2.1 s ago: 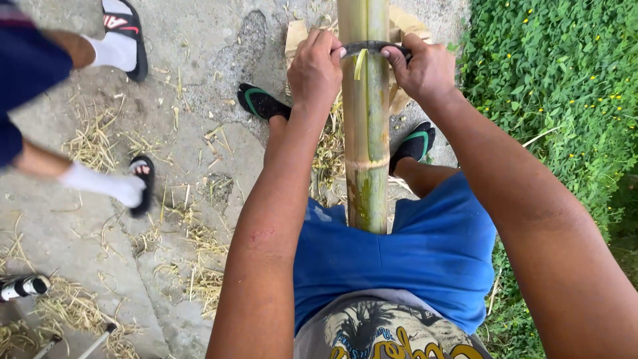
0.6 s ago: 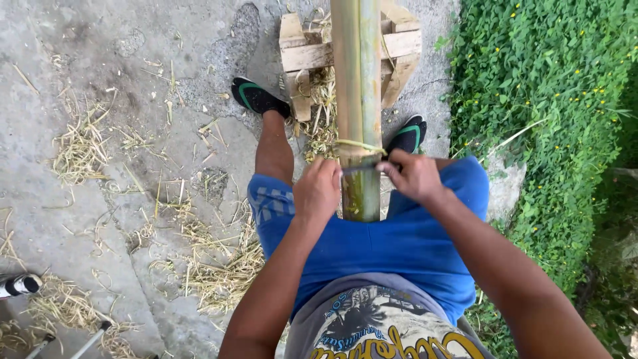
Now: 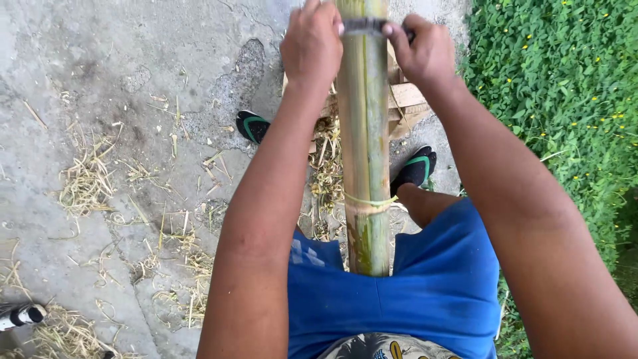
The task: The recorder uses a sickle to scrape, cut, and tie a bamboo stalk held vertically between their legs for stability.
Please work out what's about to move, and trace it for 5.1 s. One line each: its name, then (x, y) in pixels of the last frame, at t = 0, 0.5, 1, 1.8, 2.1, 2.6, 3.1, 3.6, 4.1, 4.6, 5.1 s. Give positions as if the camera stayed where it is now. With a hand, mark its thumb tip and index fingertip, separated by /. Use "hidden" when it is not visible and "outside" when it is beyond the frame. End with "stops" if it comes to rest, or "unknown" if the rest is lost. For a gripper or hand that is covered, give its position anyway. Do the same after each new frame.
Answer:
curved sickle with black handle: (371, 26) (366, 10) (373, 98) (377, 246) (380, 257) (371, 91) (368, 3) (369, 47) (370, 141) (368, 231) (370, 227)
left hand: (337, 22)/(334, 25) (329, 6)/(321, 10) (341, 101)/(333, 104) (345, 249)/(344, 251) (352, 262)/(348, 264) (339, 89)/(334, 92) outside (336, 49)/(325, 49) (340, 143)/(332, 144) (338, 239)/(333, 233) (339, 236)/(335, 237)
right hand: (385, 26)/(401, 42) (382, 10)/(393, 21) (379, 104)/(399, 109) (386, 248)/(402, 250) (392, 259)/(402, 253) (383, 93)/(397, 103) (385, 3)/(397, 2) (377, 52)/(396, 64) (378, 146)/(388, 143) (377, 234)/(392, 233) (380, 225)/(396, 222)

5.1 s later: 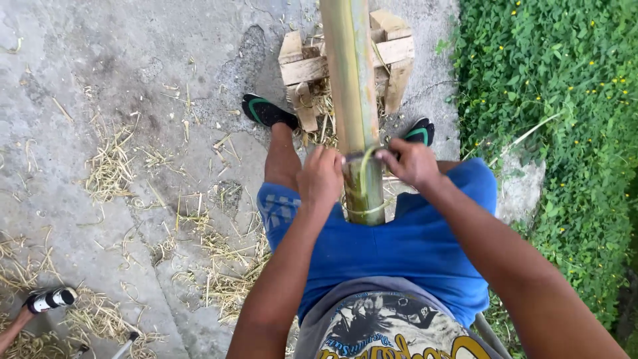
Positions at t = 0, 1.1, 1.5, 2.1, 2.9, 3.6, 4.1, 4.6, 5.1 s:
curved sickle with black handle: (369, 155) outside (349, 41) (352, 136) (359, 225) (352, 16) (352, 25) (351, 36) (355, 121)
left hand: (340, 160)/(337, 160) outside (320, 44)/(311, 44) (327, 138)/(319, 139) (328, 229)/(324, 230) (319, 13)/(312, 14) unknown
right hand: (378, 155)/(393, 154) outside (354, 44)/(370, 56) (358, 139)/(373, 141) (364, 222)/(373, 214) (361, 19)/(376, 32) unknown

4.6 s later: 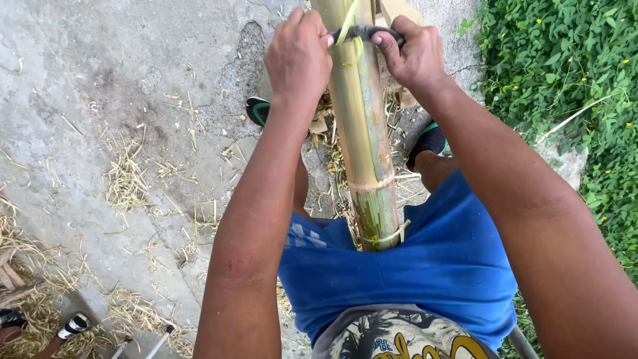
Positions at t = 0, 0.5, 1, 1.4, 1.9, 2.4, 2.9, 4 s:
curved sickle with black handle: (363, 32) (370, 129) (384, 209) (393, 200) (367, 55) (375, 75) (383, 96) outside
left hand: (331, 36)/(319, 40) (341, 134)/(331, 137) (351, 216)/(348, 216) (349, 207)/(344, 209) (326, 62)/(322, 62) outside (340, 105)/(336, 112) outside
right hand: (372, 36)/(394, 44) (379, 132)/(397, 131) (393, 211)/(402, 208) (401, 206)/(426, 197) (379, 62)/(401, 63) outside (398, 100)/(415, 100) outside

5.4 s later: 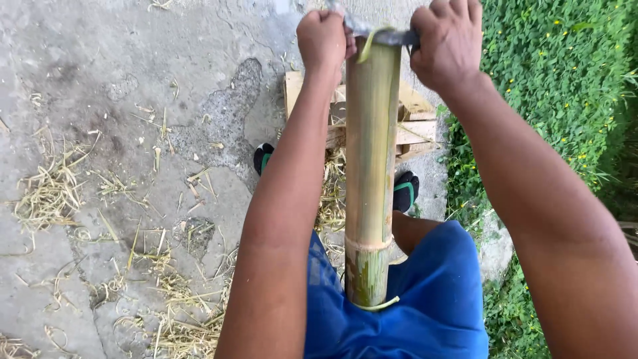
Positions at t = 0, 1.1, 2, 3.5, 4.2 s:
curved sickle with black handle: (381, 37) (387, 43) (387, 90) (395, 64) (392, 43)
left hand: (337, 13)/(341, 21) (344, 10)/(351, 25) (354, 60)/(353, 67) (362, 35)/(363, 45) (350, 18)/(352, 28)
right hand: (427, 31)/(426, 37) (424, 45)/(422, 47) (420, 87)/(416, 90) (424, 64)/(424, 67) (431, 41)/(431, 46)

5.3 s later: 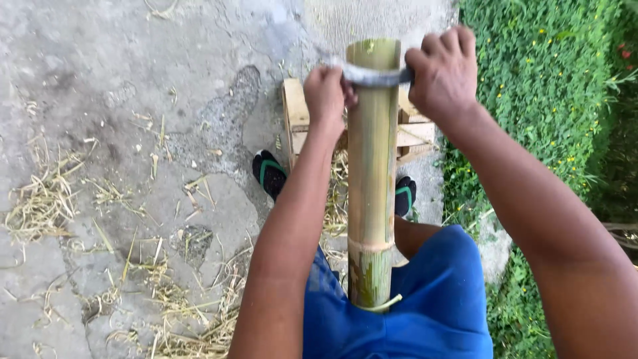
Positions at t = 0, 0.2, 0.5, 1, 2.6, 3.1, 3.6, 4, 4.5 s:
curved sickle with black handle: (379, 78) (379, 50) (377, 77) (379, 37) (381, 33) (391, 70) (395, 81) (390, 118) (387, 184)
left hand: (338, 70)/(341, 71) (337, 40)/(343, 42) (337, 72)/(340, 75) (335, 29)/(340, 36) (330, 18)/(331, 27) (367, 55)/(357, 53) (370, 63)/(363, 56) (361, 102)/(351, 101) (361, 181)/(352, 180)
right hand: (414, 58)/(421, 64) (413, 40)/(422, 48) (417, 60)/(420, 63) (423, 37)/(418, 41) (416, 45)/(412, 38) (408, 80)/(401, 103) (408, 92)/(400, 112) (402, 126)/(400, 146) (396, 189)/(396, 193)

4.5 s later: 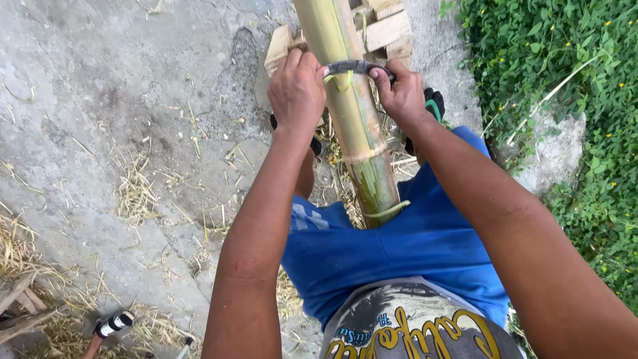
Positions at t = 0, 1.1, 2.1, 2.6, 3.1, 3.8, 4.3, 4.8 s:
curved sickle with black handle: (359, 66) (380, 206) (404, 14) (367, 39) outside outside (361, 26) (409, 154)
thick green bamboo stalk: (351, 105) (351, 105) (368, 83) (368, 45) stops
left hand: (326, 70)/(314, 71) (351, 213)/(345, 215) (398, 172)/(374, 145) (356, 74)/(321, 55) outside outside (330, 38)/(324, 46) (378, 160)/(373, 162)
right hand: (372, 68)/(381, 75) (395, 200)/(405, 197) (442, 39)/(422, 67) (389, 41)/(399, 56) outside outside (372, 27)/(389, 28) (425, 153)/(438, 148)

